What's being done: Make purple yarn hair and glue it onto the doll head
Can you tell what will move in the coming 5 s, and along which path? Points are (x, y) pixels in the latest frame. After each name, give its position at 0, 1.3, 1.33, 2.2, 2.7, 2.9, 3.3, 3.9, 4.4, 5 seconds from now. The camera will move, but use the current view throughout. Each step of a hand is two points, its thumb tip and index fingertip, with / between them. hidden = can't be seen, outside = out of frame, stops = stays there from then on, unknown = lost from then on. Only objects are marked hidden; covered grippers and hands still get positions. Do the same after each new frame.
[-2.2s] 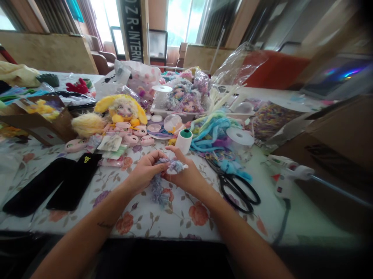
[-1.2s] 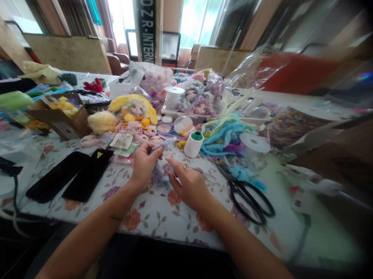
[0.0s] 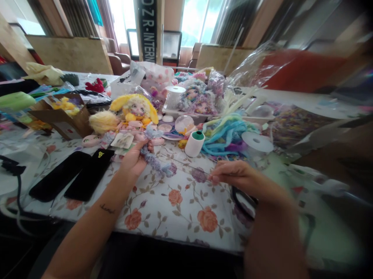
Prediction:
fluffy purple yarn piece: (155, 161) (167, 172) (167, 172) (169, 173) (166, 170) (168, 170) (169, 169) (180, 175) (175, 174) (174, 174)
left hand: (149, 140)/(145, 138) (166, 151)/(167, 151) (167, 151)/(167, 151) (175, 153)/(167, 155) (168, 149)/(165, 149) (172, 152)/(170, 153) (168, 150)/(172, 152) (181, 159)/(186, 158) (177, 157)/(180, 153) (173, 157)/(176, 154)
right hand: (211, 173)/(210, 184) (179, 161)/(173, 162) (179, 162)/(173, 162) (178, 173)/(171, 179) (183, 167)/(174, 168) (190, 163)/(180, 162) (188, 167)/(178, 164) (180, 163)/(180, 168) (184, 159)/(185, 165) (183, 160)/(184, 167)

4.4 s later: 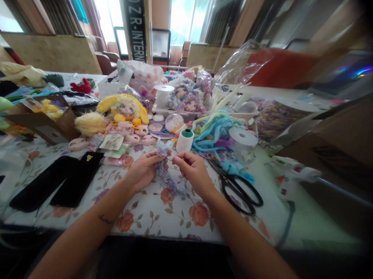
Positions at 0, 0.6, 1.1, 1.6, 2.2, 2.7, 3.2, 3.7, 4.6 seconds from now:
fluffy purple yarn piece: (165, 172) (164, 173) (158, 166) (164, 175) (164, 175) (164, 176) stops
left hand: (166, 155)/(170, 152) (163, 156)/(165, 152) (154, 149)/(156, 144) (166, 159)/(170, 155) (167, 159)/(170, 155) (164, 158)/(165, 154) (164, 161)/(164, 153) (166, 159)/(164, 161) (164, 155)/(164, 155)
right hand: (173, 157)/(174, 163) (172, 158)/(174, 165) (194, 152)/(191, 149) (184, 166)/(182, 160) (171, 159)/(172, 163) (172, 158)/(170, 164) (172, 161)/(170, 166) (168, 164)/(166, 169) (175, 160)/(171, 162)

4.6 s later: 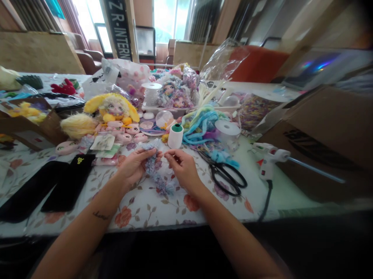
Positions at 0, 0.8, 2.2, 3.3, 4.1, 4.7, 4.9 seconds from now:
fluffy purple yarn piece: (155, 170) (152, 170) (148, 162) stops
large black scissors: (221, 173) (222, 177) (173, 182) stops
left hand: (157, 150)/(157, 150) (152, 148)/(154, 147) (152, 143)/(153, 145) stops
right hand: (167, 153)/(164, 156) (226, 181)/(233, 182) (172, 176)/(178, 200) (169, 176)/(174, 197) (168, 175)/(165, 193) stops

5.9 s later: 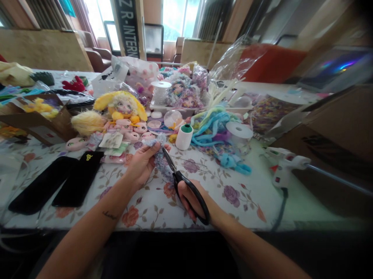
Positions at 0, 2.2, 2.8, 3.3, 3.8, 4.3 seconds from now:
large black scissors: (182, 186) (234, 176) stops
black smartphone with yellow sticker: (79, 179) (68, 175) (146, 154) (168, 154) (165, 152) (168, 151)
left hand: (161, 143)/(163, 144) (79, 170)/(64, 177) (144, 154)/(141, 144) (159, 147)/(165, 144) (154, 148)/(159, 142) (157, 146)/(161, 138)
right hand: (175, 178)/(179, 200) (182, 157)/(178, 160) (181, 158)/(173, 152) (181, 158)/(174, 145) (182, 155)/(175, 144) (169, 179)/(172, 145)

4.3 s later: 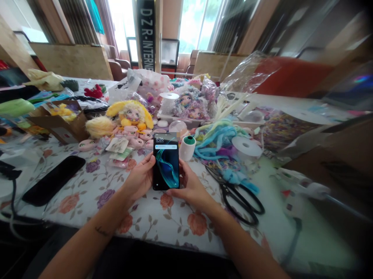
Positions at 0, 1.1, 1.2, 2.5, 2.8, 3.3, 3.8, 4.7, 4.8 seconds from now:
black smartphone with yellow sticker: (166, 161) (168, 167) (168, 167) (69, 176) (66, 185) (82, 175) (83, 176) (84, 179) (84, 179)
left hand: (157, 155)/(162, 147) (160, 159)/(166, 154) (159, 159)/(165, 154) (68, 170)/(79, 165) (69, 175)/(72, 174) (79, 155)/(86, 164) unknown
right hand: (165, 190)/(172, 156) (187, 160)/(183, 160) (186, 160)/(182, 160) (183, 162)/(180, 163) (182, 163)/(179, 163) (182, 163)/(179, 164) (186, 161)/(182, 162) (190, 169)/(185, 165) (182, 175)/(176, 168)

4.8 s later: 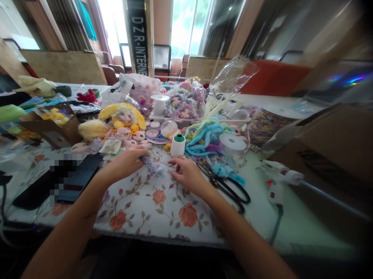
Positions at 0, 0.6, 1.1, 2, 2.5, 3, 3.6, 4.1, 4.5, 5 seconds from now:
fluffy purple yarn piece: (153, 165) (142, 155) (147, 148) (143, 146) (135, 153) (146, 164) (154, 161) (153, 157) stops
left hand: (140, 161)/(150, 159) (133, 148)/(141, 146) (134, 142)/(145, 137) (132, 143)/(139, 135) (137, 149)/(140, 146) (139, 156)/(154, 155) (146, 156)/(152, 149) (155, 161)/(156, 156) (156, 163)/(154, 156) (155, 159)/(153, 154)
right hand: (173, 171)/(168, 164) (190, 150)/(191, 156) (158, 170)/(160, 169) (180, 113)/(182, 117) (191, 131)/(191, 131) (168, 166)/(166, 169) (154, 162)/(162, 170) (156, 159)/(162, 159) (159, 169)/(158, 162) (161, 170)/(159, 174)

